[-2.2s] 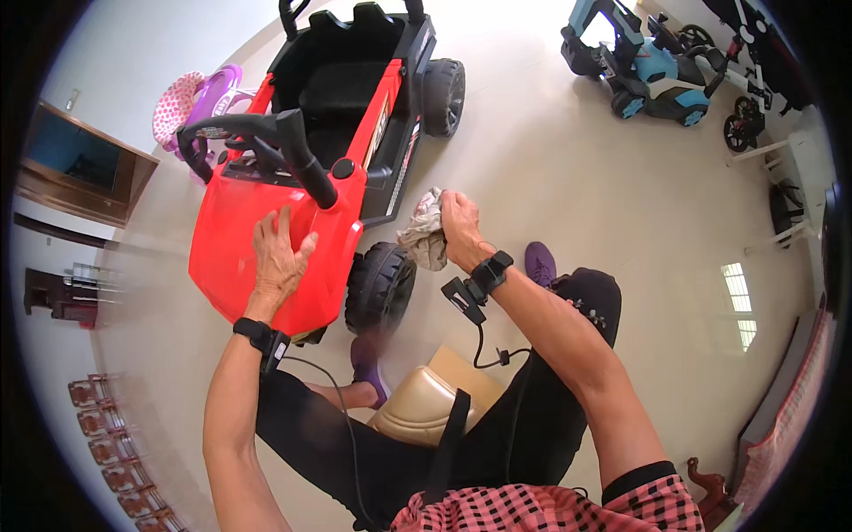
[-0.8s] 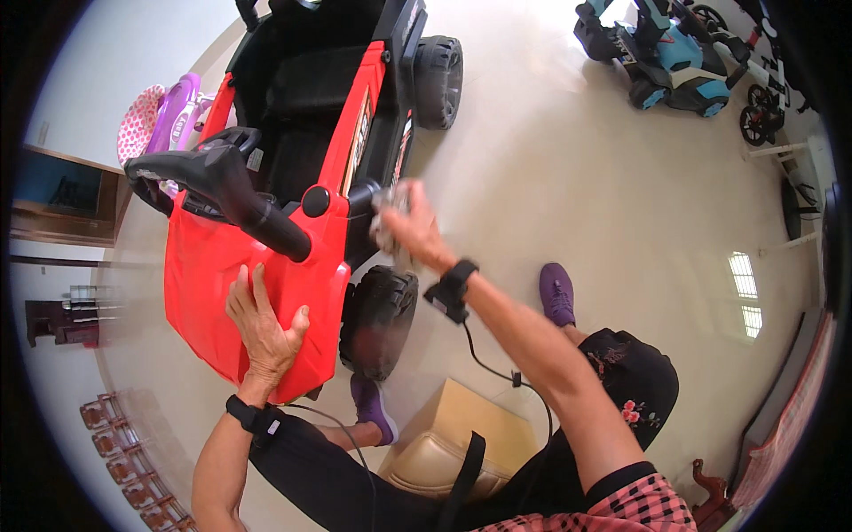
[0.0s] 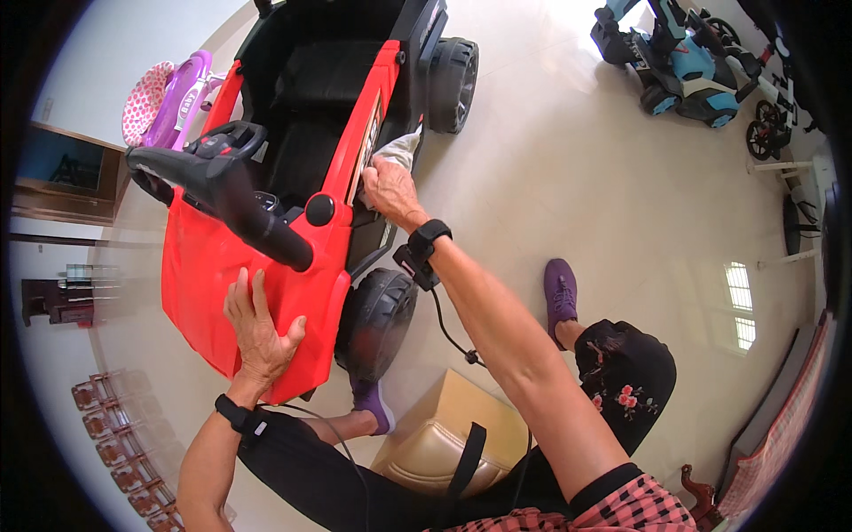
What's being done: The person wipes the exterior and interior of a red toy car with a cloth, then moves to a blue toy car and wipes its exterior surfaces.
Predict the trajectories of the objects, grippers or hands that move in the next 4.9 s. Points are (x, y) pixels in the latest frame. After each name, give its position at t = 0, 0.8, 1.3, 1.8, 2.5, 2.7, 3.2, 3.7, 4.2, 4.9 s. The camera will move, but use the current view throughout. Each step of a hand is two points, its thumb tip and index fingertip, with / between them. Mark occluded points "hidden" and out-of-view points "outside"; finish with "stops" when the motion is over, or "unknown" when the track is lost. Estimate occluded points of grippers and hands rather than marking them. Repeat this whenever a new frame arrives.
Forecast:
grey-white cleaning cloth: (393, 157) (419, 120) (387, 204) (421, 133) (384, 258) (369, 116) (342, 137) (330, 213) (364, 249) (398, 58)
right hand: (369, 169)/(372, 172) (394, 132)/(397, 116) (394, 183)/(394, 182) (429, 121)/(429, 122) (400, 219)/(374, 231) (379, 86)/(377, 89) (325, 154)/(340, 135) (329, 246)/(330, 210) (361, 255)/(375, 232) (361, 80)/(365, 71)

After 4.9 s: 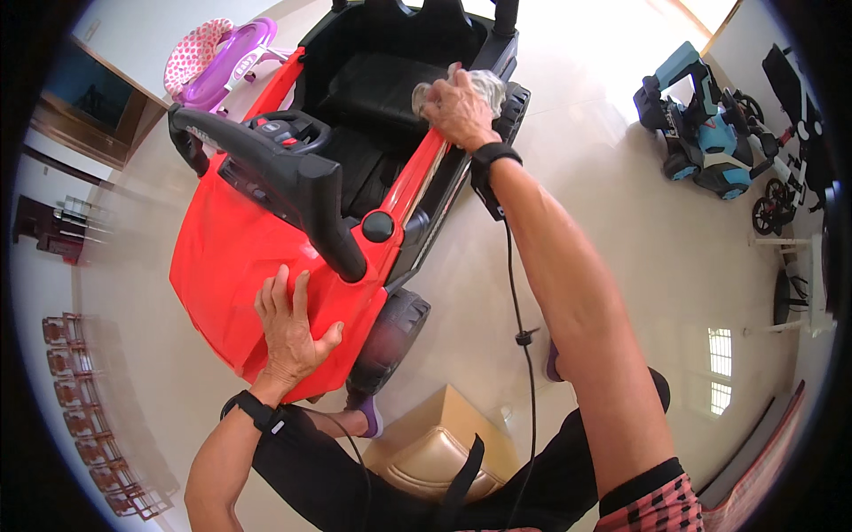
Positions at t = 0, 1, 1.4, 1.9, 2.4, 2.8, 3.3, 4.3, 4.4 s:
red ride-on toy car: (339, 186) (339, 186) (339, 186) (339, 186) (339, 186) (339, 186) (335, 188) (305, 217) (301, 220)
grey-white cleaning cloth: (469, 93) (378, 215) (387, 260) (382, 293) (415, 321) (434, 280) (450, 281) stops
left hand: (333, 325)/(301, 271) (339, 319)/(305, 267) (338, 315)/(304, 264) (346, 314)/(311, 262) (343, 313)/(308, 261) (354, 287)/(308, 246) (364, 231)/(332, 220) (241, 297)/(232, 286) (240, 302)/(231, 290)
right hand: (429, 105)/(433, 96) (381, 228)/(384, 215) (389, 291)/(395, 269) (395, 311)/(398, 289) (426, 311)/(416, 308) (455, 256)/(441, 259) (473, 261)/(457, 254) (471, 260)/(452, 247) (471, 261)/(454, 248)

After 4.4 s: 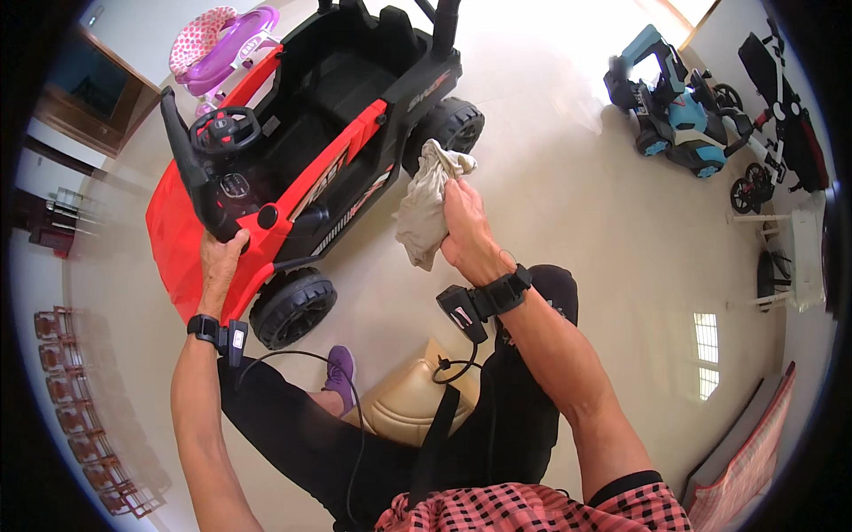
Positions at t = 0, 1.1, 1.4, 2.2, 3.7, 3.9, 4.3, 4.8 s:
red ride-on toy car: (301, 169) (278, 184) stops
grey-white cleaning cloth: (426, 201) (412, 213) (431, 154) (356, 228) (347, 149) (309, 189) (376, 144) (347, 246)
left hand: (243, 229)/(236, 221) (183, 199)/(146, 179) (180, 200)/(146, 183) stops
right hand: (445, 180)/(431, 172) (430, 180)/(416, 186) (448, 118)/(443, 123) (359, 224)/(365, 225) (302, 173)/(306, 155) (263, 221)/(265, 200) (377, 144)/(390, 134) (349, 239)/(358, 231)

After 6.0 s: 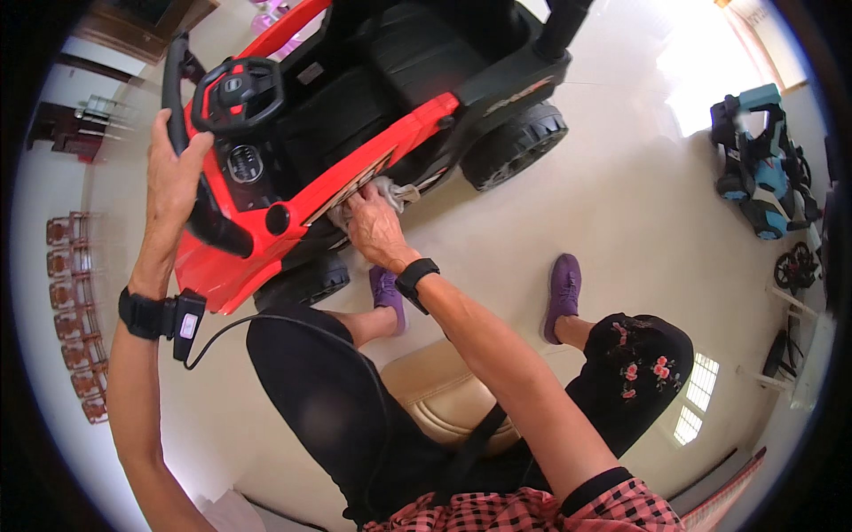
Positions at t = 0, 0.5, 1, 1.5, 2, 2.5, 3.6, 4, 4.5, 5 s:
grey-white cleaning cloth: (382, 196) (483, 154) (394, 227) (352, 236) (432, 70) (368, 152) (305, 185) (297, 178) (306, 185) (419, 311)
left hand: (204, 133)/(172, 111) (206, 129)/(176, 109) (210, 125)/(204, 127) (211, 135)/(198, 126) (219, 156)/(196, 130) (216, 159)/(189, 132) (214, 145)/(198, 130) (209, 139)/(200, 130) (212, 132)/(206, 128) (209, 130)/(203, 129)
right hand: (361, 215)/(351, 190) (487, 156)/(495, 147) (376, 228)/(386, 227) (365, 227)/(353, 229) (435, 66)/(439, 69) (355, 149)/(358, 159) (307, 172)/(316, 171) (317, 198)/(303, 182) (341, 213)/(320, 204) (403, 288)/(414, 273)

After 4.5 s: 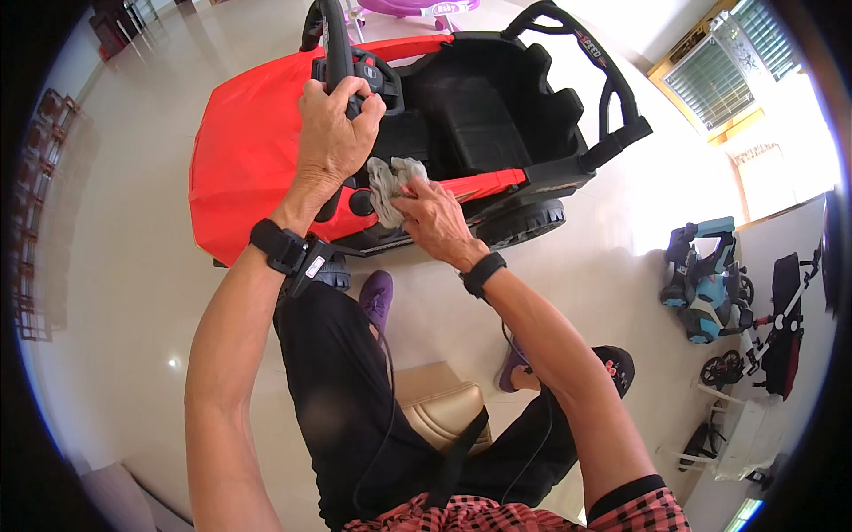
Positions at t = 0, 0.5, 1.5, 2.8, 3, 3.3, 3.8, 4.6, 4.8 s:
grey-white cleaning cloth: (391, 186) (440, 320) (505, 177) (368, 223) (376, 207) (430, 260) (447, 191) (554, 176) (548, 187)
left hand: (378, 103)/(367, 95) (377, 99)/(367, 94) (378, 102)/(368, 95) (373, 102)/(363, 98) (368, 98)/(363, 95) (363, 97)/(360, 92) (349, 101)/(350, 93) (354, 98)/(352, 92) (357, 98)/(356, 93)
right hand: (410, 221)/(396, 206) (434, 298)/(443, 289) (505, 178)/(519, 158) (377, 224)/(364, 202) (360, 232)/(349, 217) (431, 252)/(422, 234) (476, 194)/(461, 176) (561, 190)/(567, 184) (570, 187)/(576, 181)

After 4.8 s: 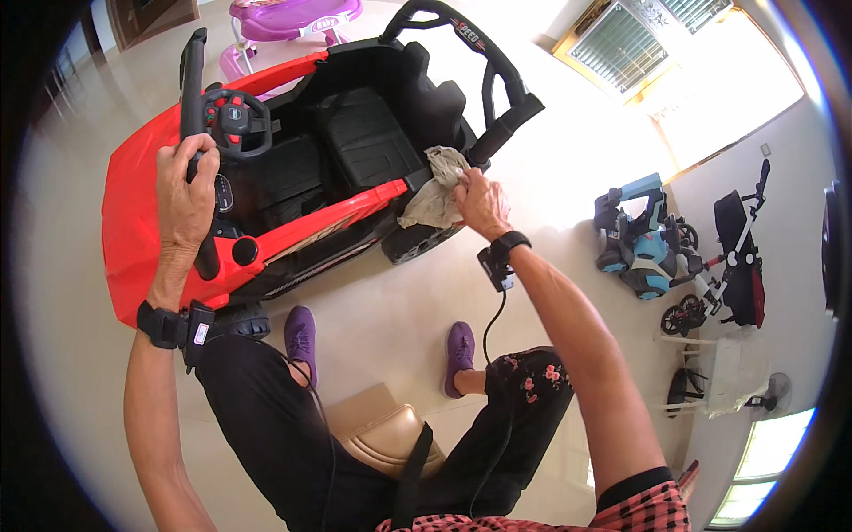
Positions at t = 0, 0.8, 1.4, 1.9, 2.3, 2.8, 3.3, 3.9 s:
grey-white cleaning cloth: (437, 190) (438, 166) (462, 216) (421, 207) (395, 238) (420, 210) (330, 270) (505, 140)
left hand: (209, 151)/(209, 145) (204, 151)/(205, 144) (192, 152)/(194, 142) (189, 147)/(191, 141) (195, 153)/(198, 146) stops
right hand: (459, 184)/(467, 176) (442, 179)/(457, 159) (481, 216)/(477, 217) (401, 206)/(404, 214) (409, 221)/(408, 227) (417, 203)/(422, 212) (341, 260)/(346, 263) (495, 125)/(499, 136)

